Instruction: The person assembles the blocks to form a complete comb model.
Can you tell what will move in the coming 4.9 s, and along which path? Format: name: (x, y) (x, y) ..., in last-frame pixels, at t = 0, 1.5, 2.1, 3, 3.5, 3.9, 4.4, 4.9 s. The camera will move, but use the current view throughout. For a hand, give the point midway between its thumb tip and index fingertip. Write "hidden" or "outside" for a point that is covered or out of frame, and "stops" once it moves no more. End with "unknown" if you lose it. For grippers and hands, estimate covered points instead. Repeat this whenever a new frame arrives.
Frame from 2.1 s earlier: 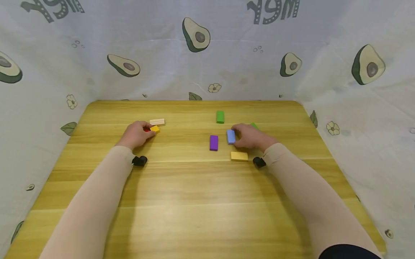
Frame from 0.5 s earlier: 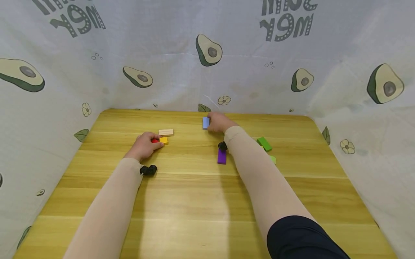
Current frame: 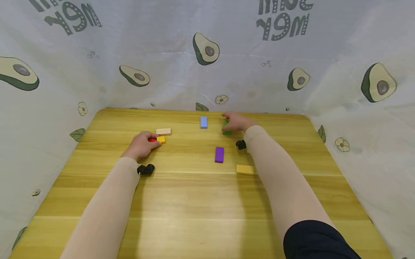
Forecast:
green rectangular block: (226, 128) (227, 128) (227, 128) (205, 133) stops
right hand: (229, 122) (236, 128) (236, 128) (214, 133) stops

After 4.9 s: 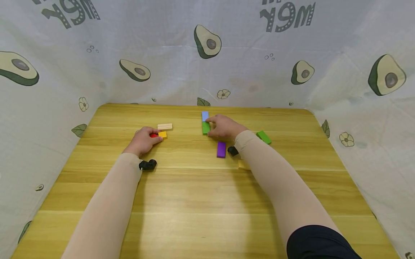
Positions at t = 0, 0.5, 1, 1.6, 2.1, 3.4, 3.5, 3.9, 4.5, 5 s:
right hand: (214, 128) (214, 127) (215, 126) (220, 129) (228, 132) (244, 133) unknown

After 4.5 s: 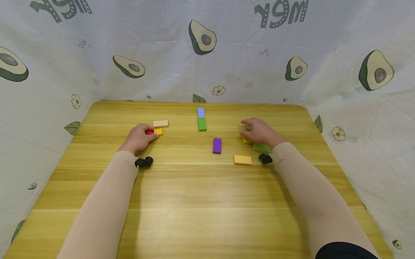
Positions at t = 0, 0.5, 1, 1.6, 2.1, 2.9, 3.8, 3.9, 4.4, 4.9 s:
right hand: (249, 128) (251, 128) (252, 129) (253, 129) (259, 129) (267, 133) stops

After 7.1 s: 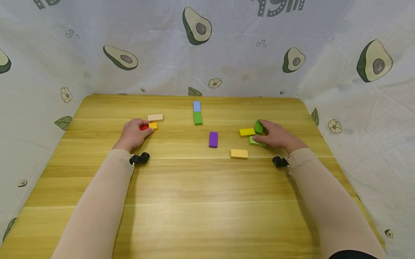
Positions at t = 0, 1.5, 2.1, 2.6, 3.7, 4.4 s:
small orange cube: (153, 126) (146, 121) (177, 121) (199, 134) (198, 136) (198, 137)
left hand: (158, 127) (151, 121) (183, 121) (206, 134) (205, 137) (204, 139)
right hand: (263, 131) (263, 134) (263, 133) (265, 130) (256, 127) (222, 140)

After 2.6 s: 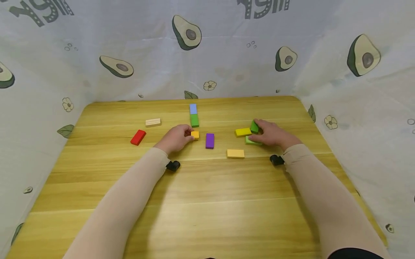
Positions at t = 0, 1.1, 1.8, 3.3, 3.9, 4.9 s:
small orange cube: (195, 135) (194, 138) (193, 139) (190, 146) stops
purple rectangular block: (210, 141) (210, 141) (210, 140) (197, 132) stops
left hand: (201, 136) (200, 139) (199, 140) (196, 148) stops
right hand: (260, 129) (251, 127) (218, 141) (206, 133) stops

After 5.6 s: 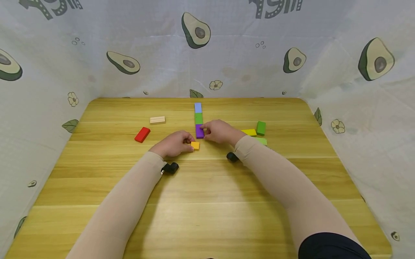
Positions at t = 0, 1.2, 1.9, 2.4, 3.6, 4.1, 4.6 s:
red rectangular block: (142, 135) (142, 135) (142, 135) hidden (140, 135) (168, 141) (196, 155)
left hand: (201, 148) (205, 144) (206, 141) (171, 130) (149, 136) (177, 142) (205, 158)
right hand: (210, 133) (253, 124) (264, 127) (266, 127) stops

